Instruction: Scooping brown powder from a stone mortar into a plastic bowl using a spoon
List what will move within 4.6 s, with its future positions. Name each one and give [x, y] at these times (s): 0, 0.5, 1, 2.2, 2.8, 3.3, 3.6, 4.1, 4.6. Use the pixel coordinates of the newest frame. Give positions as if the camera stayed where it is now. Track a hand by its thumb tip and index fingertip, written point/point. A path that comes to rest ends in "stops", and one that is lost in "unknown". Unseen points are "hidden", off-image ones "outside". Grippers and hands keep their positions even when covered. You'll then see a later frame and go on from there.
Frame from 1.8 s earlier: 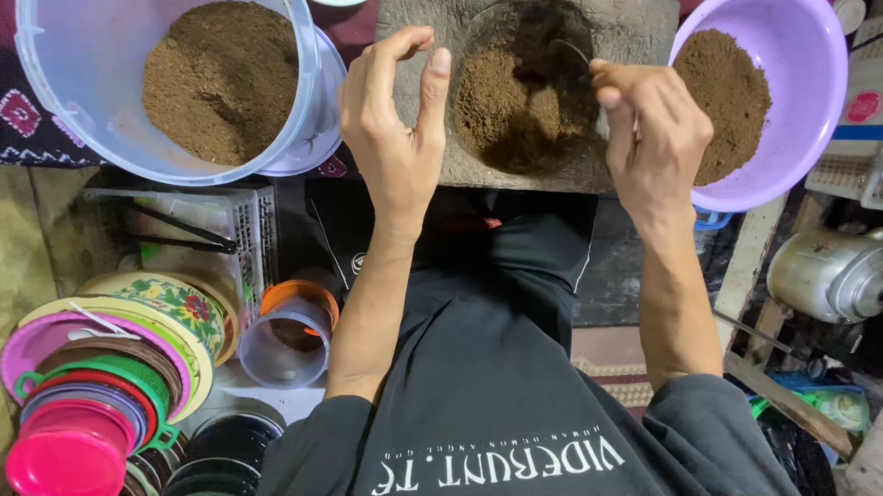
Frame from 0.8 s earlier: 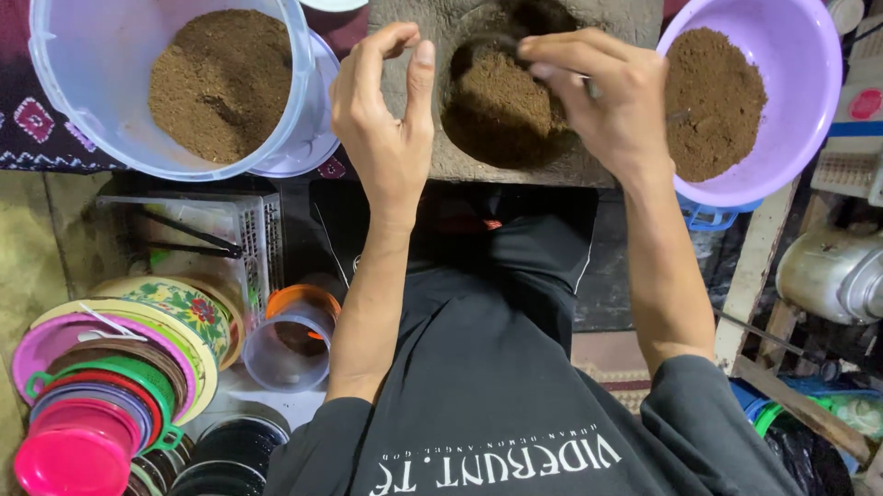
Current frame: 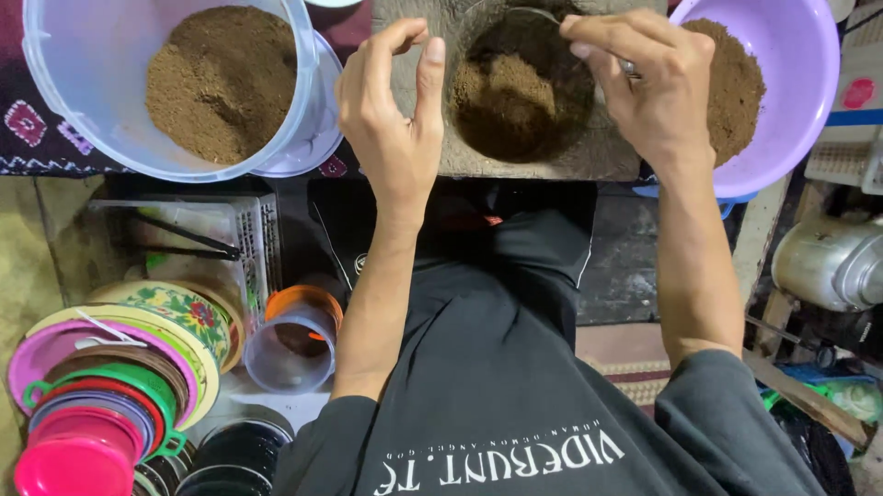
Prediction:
metal spoon: [559, 25] [509, 70] [522, 118] [550, 89] [543, 61] [540, 64] [535, 63] [546, 71] [534, 65]
right hand: [584, 35]/[564, 31] [514, 79]/[500, 71] [518, 125]/[513, 121] [576, 92]/[559, 107] [545, 47]/[554, 53] [541, 47]/[553, 55] [547, 43]/[556, 44] [548, 59]/[563, 60] [548, 52]/[559, 49]

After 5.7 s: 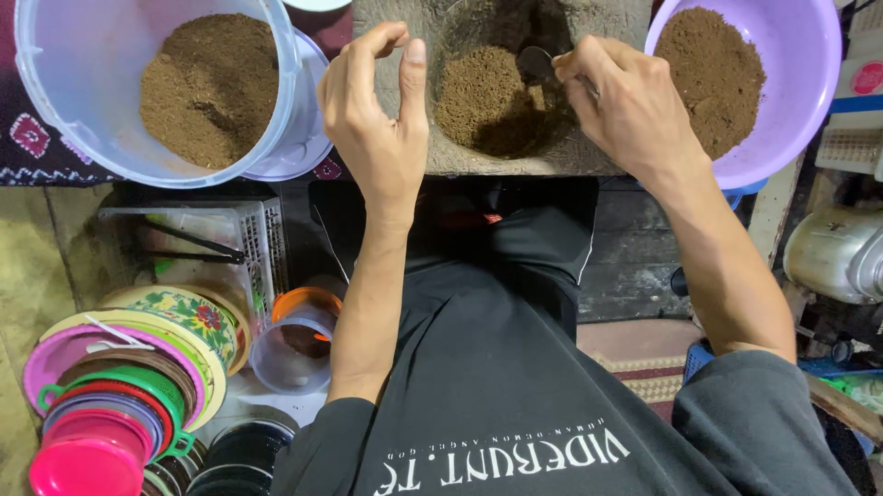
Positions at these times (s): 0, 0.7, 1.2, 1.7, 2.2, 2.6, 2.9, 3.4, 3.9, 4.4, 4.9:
metal spoon: [549, 65] [553, 55] [556, 90] [568, 76] [589, 78] [671, 61] [781, 54] [792, 36] [852, 70] [578, 50] [567, 96]
left hand: [416, 46]/[405, 37] [413, 41]/[406, 31] [412, 39]/[403, 31] [399, 46]/[406, 34] [397, 56]/[421, 36] [426, 57]/outside [580, 14]/outside [701, 11]/outside [696, 41]/[719, 7] [457, 38]/[457, 30] [443, 42]/[444, 33]
right hand: [579, 74]/[575, 70] [560, 51]/[577, 58] [543, 83]/[563, 82] [566, 60]/[602, 46] [590, 59]/[625, 55] [695, 36]/[729, 27] [867, 26]/[868, 33] [776, 75]/[793, 38] outside [594, 74]/[587, 52] [590, 80]/[570, 98]

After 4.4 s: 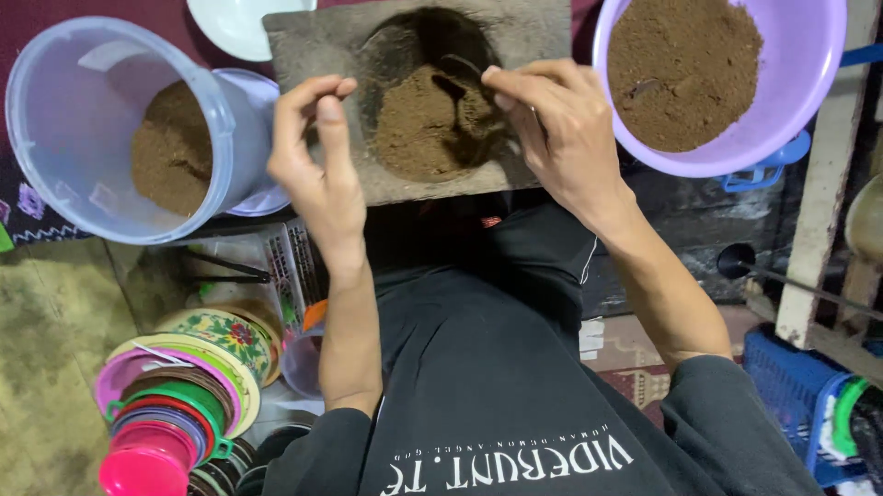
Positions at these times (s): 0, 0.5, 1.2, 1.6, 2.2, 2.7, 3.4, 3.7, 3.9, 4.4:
metal spoon: [483, 74] [486, 118] [469, 129] [484, 106] [526, 106] [767, 81] [805, 53] [724, 73] [564, 92] [482, 129]
left hand: [325, 100]/[337, 86] [317, 103]/[330, 89] [294, 117]/[329, 95] [260, 121]/[306, 70] [282, 131]/[343, 59] [520, 42]/outside [621, 41]/outside [471, 109]/[535, 32] [367, 135]/[389, 83] [283, 107]/[315, 76]
right hand: [506, 94]/[490, 76] [501, 102]/[494, 118] [487, 106]/[480, 119] [525, 77]/[512, 89] [573, 79]/[557, 91] [854, 66]/[810, 77] [836, 93]/[817, 77] [808, 97]/[747, 88] [600, 107]/[581, 92] [500, 125]/[503, 131]

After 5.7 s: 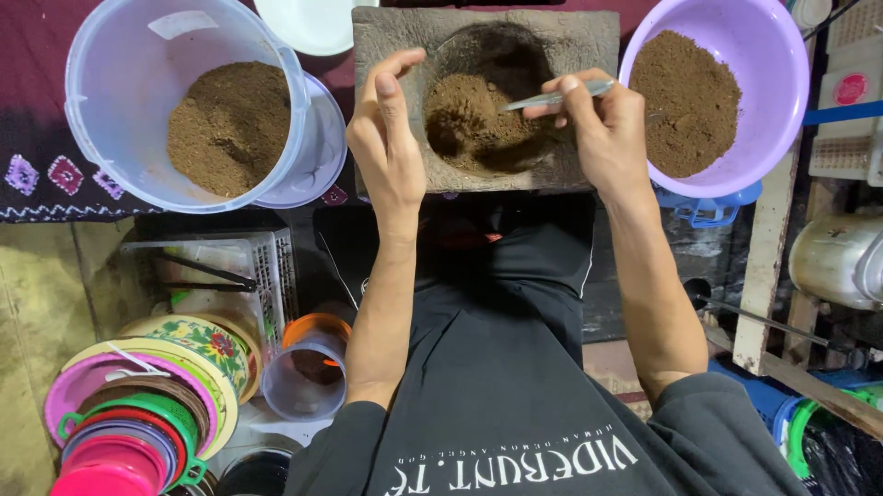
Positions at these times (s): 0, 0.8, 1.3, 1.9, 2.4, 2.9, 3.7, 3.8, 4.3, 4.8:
metal spoon: [531, 102] [589, 103] [783, 97] [801, 79] [698, 76] [519, 103] [501, 127] [518, 139] [559, 141] [527, 118]
left hand: [382, 83]/[421, 59] [408, 104]/[449, 40] [617, 44]/outside [694, 39]/[683, 15] [586, 63]/[606, 22] [395, 85]/[429, 53] [374, 93]/[424, 49] stops
right hand: [566, 77]/[547, 92] [644, 76]/[621, 95] [861, 90]/[818, 99] [812, 122]/[802, 104] [738, 110]/[704, 97] [531, 125]/[518, 113] [525, 147]/[512, 133] [543, 150]/[532, 140] [579, 125]/[566, 133] [539, 96]/[522, 111]

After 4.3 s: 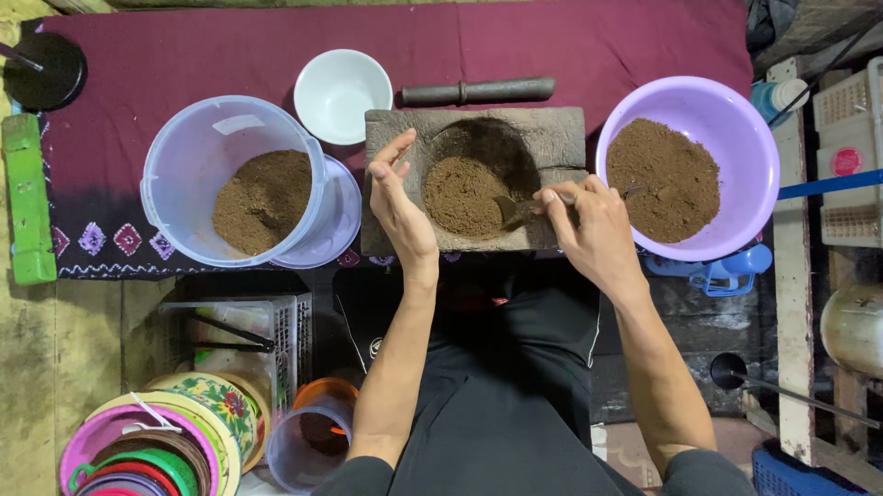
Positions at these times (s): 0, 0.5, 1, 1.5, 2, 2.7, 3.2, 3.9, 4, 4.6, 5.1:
metal spoon: [531, 208] [502, 189] [520, 177] [537, 171] [631, 160] [740, 190] [712, 199] [725, 195] [715, 194] [717, 197] [710, 202]
second metal spoon: [633, 192] [633, 192] [633, 192] [633, 192] [633, 192] [633, 192] [633, 192] [633, 192] [632, 191] [660, 171] [652, 165]
left hand: [370, 171]/[411, 137] [368, 174]/[409, 136] [360, 174]/[403, 134] [379, 185]/[409, 133] [449, 170]/[479, 114] [634, 147]/[645, 127] [616, 153]/[631, 136] [644, 190]/[646, 155] [643, 192]/[649, 159] [681, 169]/[696, 157] [677, 168]/[693, 149]
right hand: [546, 194]/[538, 201] [509, 172]/[498, 184] [556, 155]/[536, 160] [575, 151]/[556, 157] [680, 145]/[655, 146] [744, 218]/[740, 202] [719, 218]/[714, 209] [730, 216]/[725, 205] [717, 212]/[713, 203] [725, 215]/[719, 208] [715, 222]/[711, 211]

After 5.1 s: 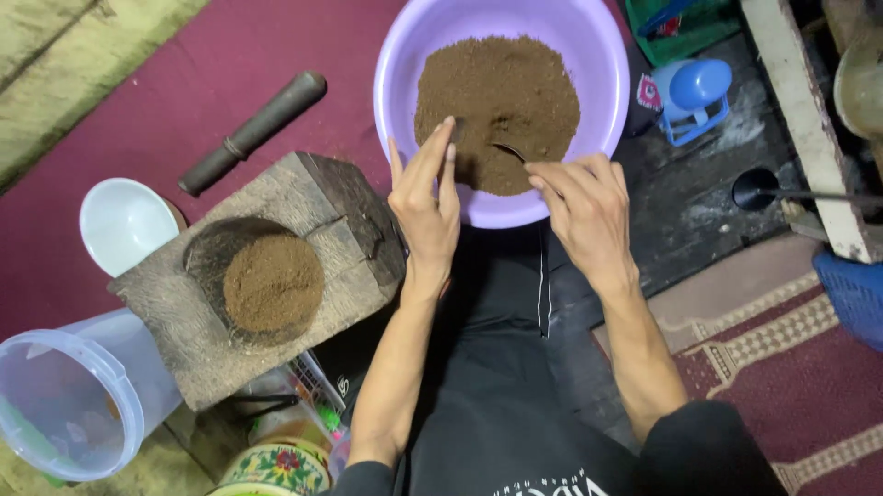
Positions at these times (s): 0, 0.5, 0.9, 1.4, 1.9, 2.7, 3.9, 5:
metal spoon: [520, 158] [531, 136] [531, 119] [528, 154] [522, 178] [531, 159] [533, 151] [543, 158]
second metal spoon: [453, 130] [446, 133] [450, 125] [451, 158] [455, 148] [461, 156] [471, 135] [453, 154]
left hand: [453, 148]/[453, 121] [443, 164]/[441, 132] [459, 155]/[460, 128] [454, 191]/[459, 157] [449, 169]/[451, 141] [451, 183]/[454, 157] [465, 171]/[470, 143] [438, 182]/[441, 158]
right hand: [535, 180]/[527, 168] [549, 166]/[540, 150] [553, 142]/[541, 129] [546, 178]/[538, 165] [539, 186]/[532, 179] [553, 174]/[544, 171] [542, 178]/[535, 162] [583, 151]/[566, 160]

